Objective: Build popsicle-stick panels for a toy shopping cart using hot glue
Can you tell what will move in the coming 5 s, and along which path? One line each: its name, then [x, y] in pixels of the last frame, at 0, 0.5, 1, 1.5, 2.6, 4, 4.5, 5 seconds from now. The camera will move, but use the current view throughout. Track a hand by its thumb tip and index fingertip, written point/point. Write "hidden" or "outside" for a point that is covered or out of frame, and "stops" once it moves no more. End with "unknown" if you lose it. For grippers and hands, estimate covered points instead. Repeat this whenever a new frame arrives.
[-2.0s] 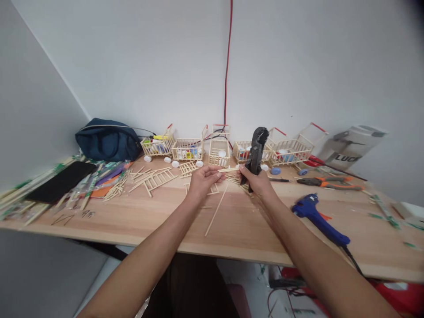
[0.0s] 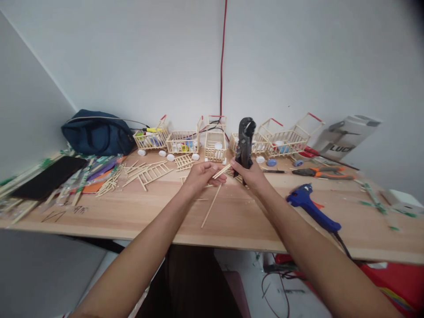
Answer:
black cutting pliers: [244, 146] [250, 141] [250, 142] [252, 141] [237, 148] [233, 157] [233, 159] [235, 150]
long thin wooden stick: [212, 204] [212, 204] [220, 195] [221, 195] [227, 177] [226, 186] [230, 168] [234, 152]
bunch of short wooden sticks: [222, 170] [211, 184] hidden hidden [222, 179] [220, 187] [215, 178] [215, 166]
left hand: [223, 166]/[223, 171] [205, 188]/[208, 192] [203, 207]/[206, 208] [202, 204]/[204, 202] [232, 179]/[232, 182] [231, 187]/[233, 191] [221, 174]/[227, 177] [225, 171]/[220, 178]
right hand: [229, 161]/[232, 166] [236, 154]/[236, 164] [237, 154]/[237, 163] [240, 152]/[240, 163] [228, 163]/[235, 168] [233, 164]/[230, 161] [233, 164]/[234, 165] [226, 168]/[234, 174]

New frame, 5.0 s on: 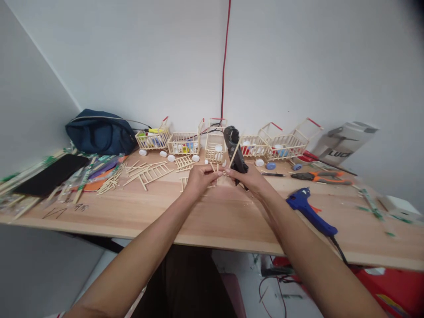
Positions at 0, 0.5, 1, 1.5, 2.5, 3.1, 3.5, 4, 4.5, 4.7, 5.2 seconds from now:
black cutting pliers: [235, 153] [229, 158] [239, 150] [250, 145] [227, 159] [228, 160] [229, 160] [230, 160] [231, 157] [233, 157] [240, 152]
long thin wooden stick: [234, 155] [227, 159] [224, 160] [223, 160] [223, 172] [223, 174] [223, 172] [222, 172] [223, 168] stops
bunch of short wooden sticks: [215, 168] [219, 174] [219, 171] [218, 170] [220, 177] [217, 171] [220, 176] [220, 177] stops
left hand: [225, 173]/[219, 180] [226, 182]/[225, 181] [224, 178]/[221, 182] [228, 178]/[224, 177] [225, 181]/[222, 185] [221, 173]/[216, 181] [221, 178]/[223, 183] [224, 179]/[217, 187] [225, 179]/[216, 188] [225, 180]/[216, 188] [227, 178]/[227, 185]
right hand: [226, 170]/[233, 176] [221, 175]/[228, 177] [227, 167]/[229, 167] [234, 160]/[232, 160] [223, 172]/[225, 173] [224, 172]/[226, 173] [224, 172]/[225, 172] [225, 172]/[226, 172] [224, 172]/[228, 173] [224, 171]/[230, 174] [225, 168]/[231, 173]

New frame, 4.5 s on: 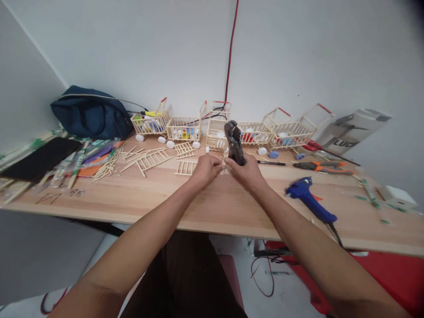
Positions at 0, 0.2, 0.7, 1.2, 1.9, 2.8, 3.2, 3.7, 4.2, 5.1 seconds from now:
black cutting pliers: [235, 144] [237, 143] [244, 138] [237, 142] [221, 157] [221, 161] [238, 178] [234, 181] [231, 185] [264, 149]
long thin wooden stick: [225, 155] [225, 155] [228, 153] [213, 132] [215, 136] [218, 146] [240, 163] [234, 167] [224, 175] hidden
bunch of short wooden sticks: [223, 163] [223, 163] [224, 165] [206, 150] [203, 153] hidden hidden hidden hidden hidden
left hand: [227, 166]/[217, 176] [226, 167]/[217, 175] [230, 165]/[229, 172] [208, 158]/[206, 169] [201, 159]/[199, 168] [199, 166]/[201, 168] [219, 179]/[220, 182] [216, 179]/[218, 182] [213, 182]/[215, 183] [220, 153]/[221, 154]
right hand: [226, 160]/[230, 161] [226, 158]/[232, 162] [228, 155]/[233, 161] [233, 154]/[230, 163] [226, 162]/[231, 178] [222, 168]/[234, 182] [240, 183]/[255, 208] [236, 183]/[250, 207] [233, 184]/[251, 209] [281, 144]/[253, 158]

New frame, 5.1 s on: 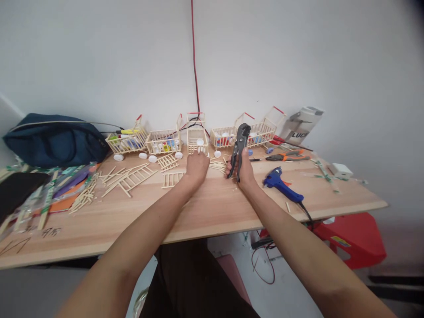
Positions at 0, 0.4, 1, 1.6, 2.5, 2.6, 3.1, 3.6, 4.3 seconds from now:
black cutting pliers: [238, 151] [239, 150] [242, 144] [229, 148] [221, 159] [221, 159] [223, 156] [229, 149] [211, 166]
bunch of short wooden sticks: hidden hidden [217, 167] [213, 174] [213, 174] [213, 174] [213, 175] [202, 164] [203, 171]
left hand: [202, 160]/[204, 161] [204, 159]/[205, 161] [219, 173]/[214, 175] [218, 175]/[214, 176] [216, 178]/[216, 179] [216, 178]/[216, 179] [216, 177]/[215, 181] [209, 163]/[207, 166] [208, 170]/[205, 168]
right hand: [250, 145]/[231, 160] [249, 145]/[232, 159] [226, 155]/[224, 157] [219, 162]/[223, 168] [214, 171]/[214, 170] [213, 170]/[214, 169] [214, 168]/[216, 171] [219, 161]/[220, 165] [205, 181]/[212, 171]

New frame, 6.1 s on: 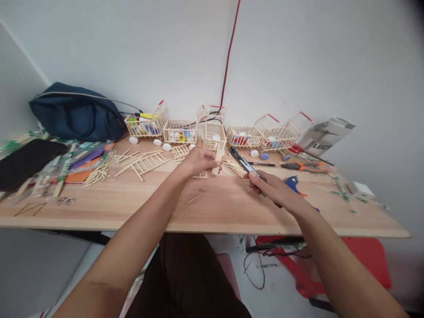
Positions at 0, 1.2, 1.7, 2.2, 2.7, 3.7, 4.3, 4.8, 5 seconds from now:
black cutting pliers: [247, 168] [247, 147] [245, 149] [249, 150] [247, 150] [223, 156] [241, 155] [247, 172] [245, 171]
bunch of short wooden sticks: [218, 159] [224, 171] [225, 172] [228, 173] [226, 175] [215, 161] [213, 150] [224, 154] [224, 158]
left hand: [223, 164]/[220, 169] [232, 173]/[226, 175] [235, 174]/[227, 176] [235, 168]/[233, 175] [239, 173]/[232, 179] [225, 161]/[220, 162] [217, 155]/[217, 161] [220, 161]/[219, 170] [220, 163]/[218, 170]
right hand: [248, 174]/[251, 185] [225, 161]/[232, 161] [224, 161]/[229, 162] [228, 161]/[230, 162] [226, 162]/[229, 163] [215, 172]/[222, 162] [233, 161]/[234, 168] [243, 171]/[246, 185] [242, 170]/[243, 185]

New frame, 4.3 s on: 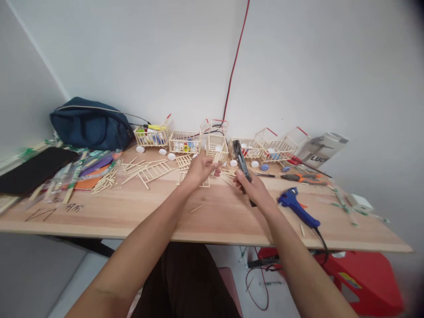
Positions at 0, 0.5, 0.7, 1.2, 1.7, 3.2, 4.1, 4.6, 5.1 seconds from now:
black cutting pliers: [242, 165] [248, 182] [247, 181] [239, 176] stops
bunch of short wooden sticks: [217, 160] [226, 164] [226, 168] [229, 166] [233, 168] [235, 168] stops
left hand: [220, 165]/[220, 170] [223, 171]/[222, 179] [222, 173]/[221, 179] [218, 174]/[218, 177] [219, 177]/[220, 179] [220, 177]/[221, 179] stops
right hand: [235, 171]/[236, 177] [245, 181]/[247, 195] [244, 180]/[244, 194] [238, 180]/[248, 196] [240, 184]/[246, 200] [241, 185]/[244, 198] [242, 186]/[243, 198] [244, 186]/[244, 199] [245, 185]/[245, 199]

